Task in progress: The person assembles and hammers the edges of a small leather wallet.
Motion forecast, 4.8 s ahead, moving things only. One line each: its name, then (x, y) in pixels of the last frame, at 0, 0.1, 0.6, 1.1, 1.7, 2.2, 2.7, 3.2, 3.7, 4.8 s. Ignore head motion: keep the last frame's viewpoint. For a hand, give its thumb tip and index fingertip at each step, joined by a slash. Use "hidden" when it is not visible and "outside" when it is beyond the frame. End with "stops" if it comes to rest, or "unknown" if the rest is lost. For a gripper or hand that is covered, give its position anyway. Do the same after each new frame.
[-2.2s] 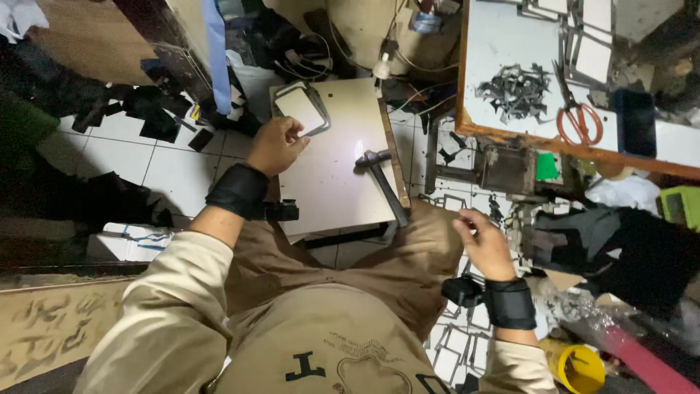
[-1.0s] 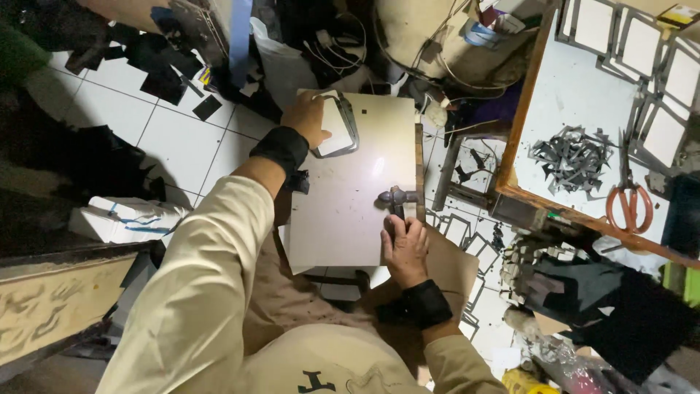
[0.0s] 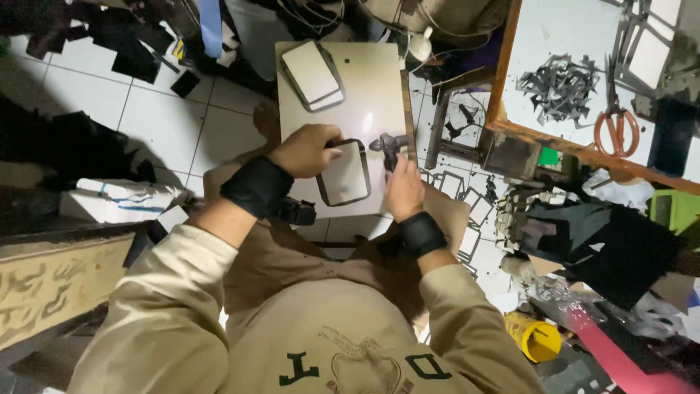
ball-peen hammer with dark handle: (390, 159) (391, 159) (363, 178) (357, 171) (330, 176) (357, 162) (384, 146) stops
black leather wallet piece with white backing: (342, 172) (342, 187) (334, 184) (332, 187) (336, 193) (338, 190) (343, 200) (345, 206) (346, 200) (342, 201)
left hand: (341, 150)/(338, 140) (344, 168)/(344, 158) (332, 211)/(336, 192) (332, 231)/(335, 204) (338, 255)/(339, 219) (340, 223)/(337, 211) (343, 180)/(347, 171) (340, 188)/(333, 187) (337, 200)/(334, 184) (342, 211)/(335, 188)
right hand: (387, 174)/(400, 153) (392, 170)/(400, 155) (360, 188)/(369, 185) (357, 179)/(368, 180) (334, 185)/(344, 184) (365, 172)/(365, 165) (386, 156)/(390, 142) (345, 186)/(347, 185) (344, 177)/(343, 172) (351, 186)/(343, 179)

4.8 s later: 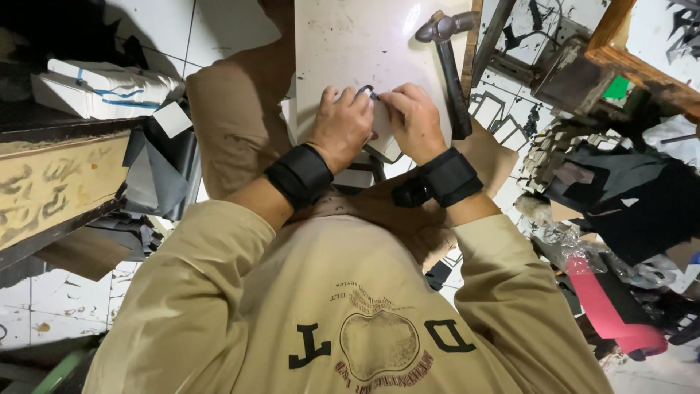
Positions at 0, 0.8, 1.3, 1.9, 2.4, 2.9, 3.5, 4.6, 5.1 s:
left hand: (373, 136)/(369, 105) (372, 135)/(373, 95) (369, 136)/(374, 98) (372, 129)/(389, 109) (380, 111)/(381, 103) (379, 128)/(380, 110) (378, 135)/(384, 102) (391, 104)/(398, 99) (377, 108)/(367, 97)
right hand: (392, 107)/(383, 97) (402, 122)/(390, 107) (411, 127)/(400, 115) (408, 129)/(399, 120) (398, 129)/(399, 118) (395, 94)/(397, 87) (407, 118)/(395, 102) (406, 121)/(402, 112) (397, 104)/(394, 101)

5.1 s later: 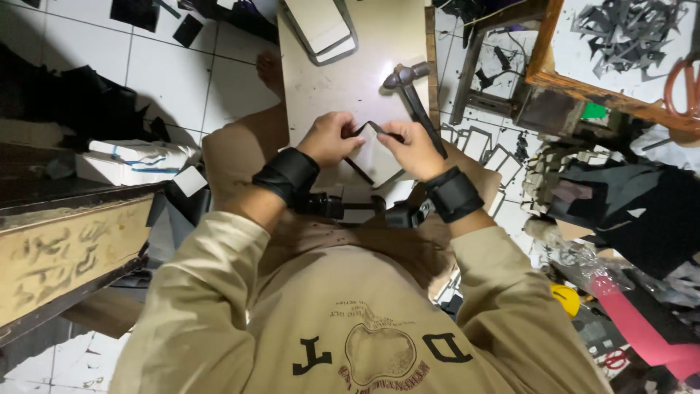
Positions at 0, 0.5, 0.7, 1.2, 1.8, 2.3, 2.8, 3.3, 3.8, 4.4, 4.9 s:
left hand: (362, 144)/(352, 137) (367, 161)/(361, 143) (365, 159)/(364, 136) (360, 155)/(365, 130) (366, 160)/(374, 140) (362, 159)/(382, 142) (362, 159)/(384, 145) (366, 154)/(381, 142) (371, 143)/(372, 139) (366, 144)/(359, 120) (370, 160)/(371, 128)
right hand: (378, 139)/(375, 137) (384, 134)/(372, 126) (378, 148)/(372, 138) (392, 149)/(377, 139) (392, 151)/(383, 145) (394, 152)/(388, 144) (395, 155)/(393, 148) (398, 158)/(386, 140) (392, 157)/(398, 140) (378, 127)/(380, 122) (381, 141)/(374, 131)

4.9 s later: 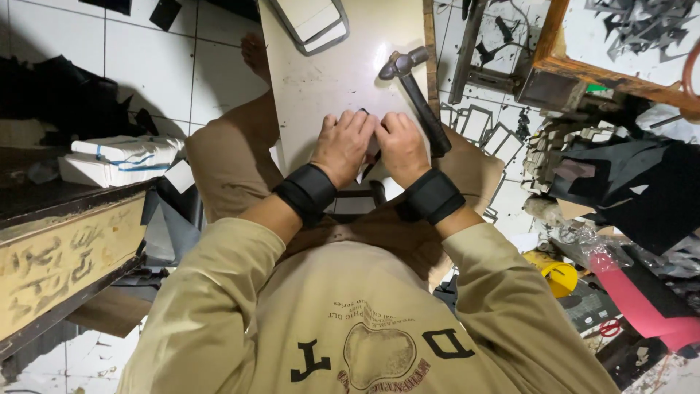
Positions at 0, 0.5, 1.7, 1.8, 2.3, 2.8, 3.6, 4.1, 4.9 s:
black leather wallet piece with white backing: (364, 146) (358, 145) (342, 127) (343, 127) (345, 127) (342, 130) (342, 128) (341, 125) (338, 123)
left hand: (371, 156)/(371, 124) (367, 157)/(368, 123) (354, 143)/(363, 120) (354, 143)/(364, 120) (353, 146)/(365, 123) (359, 151)/(362, 139) (358, 151)/(364, 147) (358, 144)/(362, 132) (353, 150)/(354, 142)
right hand: (382, 136)/(375, 126) (388, 138)/(378, 129) (375, 153)/(371, 147) (375, 152)/(374, 148) (377, 150)/(377, 147) (377, 158)/(375, 149) (377, 150)/(378, 148) (366, 159)/(370, 152) (368, 154)/(368, 153)

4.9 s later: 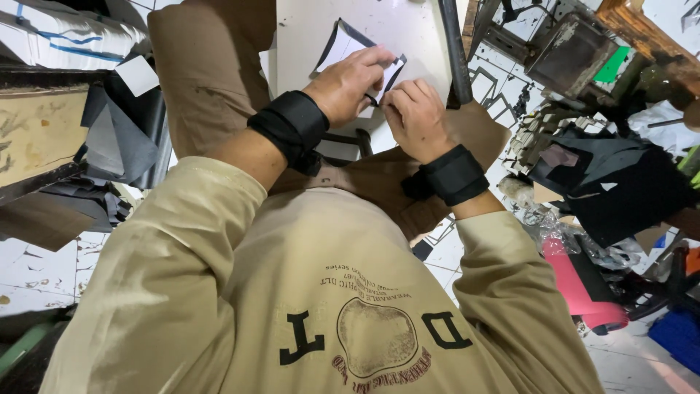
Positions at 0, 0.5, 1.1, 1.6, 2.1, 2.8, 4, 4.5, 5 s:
ball-peen hammer with dark handle: (451, 30) (451, 30) (451, 30) (451, 30) (451, 30) (451, 30) (402, 112) (440, 58) (449, 47)
black leather wallet piece with white backing: (359, 61) (371, 62) (373, 59) (373, 58) (373, 58) (370, 56) (373, 57) (372, 64) (409, 42)
left hand: (366, 99)/(371, 89) (365, 90)/(375, 73) (370, 98)/(379, 73) (373, 100)/(379, 71) (373, 104)/(379, 71) (377, 103)/(383, 67) (363, 81)/(369, 78) (367, 97)/(367, 90) (386, 78)/(405, 55)
right hand: (386, 107)/(387, 105) (385, 115)/(384, 106) (389, 110)/(388, 109) (388, 107)/(388, 105) (393, 106)/(388, 104) (392, 93)/(407, 53) (400, 125)/(414, 119) (437, 79)/(444, 61) (450, 73)/(465, 47)

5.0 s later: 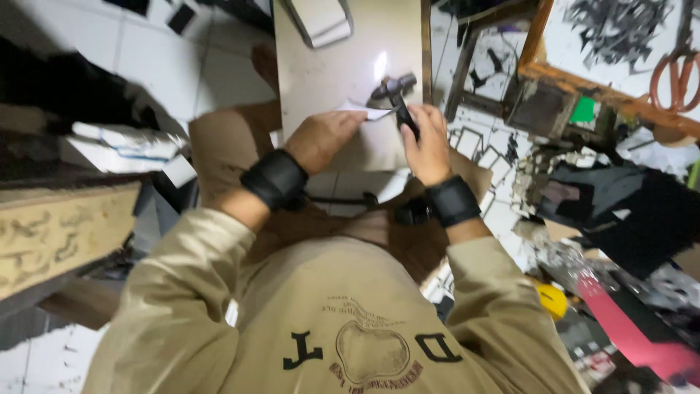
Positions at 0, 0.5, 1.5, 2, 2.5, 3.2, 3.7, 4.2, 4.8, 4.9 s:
ball-peen hammer with dark handle: (401, 109) (410, 123) stops
black leather wallet piece with white backing: (363, 111) (421, 123) (437, 147) (410, 141) (359, 126) (357, 133) (356, 130) (353, 127) (357, 131) (357, 130)
left hand: (352, 137)/(363, 119) (395, 112)/(395, 81) (410, 141)/(412, 109) (388, 129)/(390, 83) (355, 156)/(360, 151) (357, 165)/(352, 157) (356, 162)/(350, 159) (358, 167)/(358, 161) (358, 167)/(353, 155) (355, 169)/(352, 162)
right hand: (406, 127)/(411, 107) (441, 119)/(431, 98) (455, 137)/(439, 129) (428, 133)/(414, 122) (376, 167)/(378, 146) (368, 167)/(371, 167) (368, 167)/(372, 164) (368, 167)/(366, 164) (358, 171)/(369, 166) (364, 175)/(370, 165)

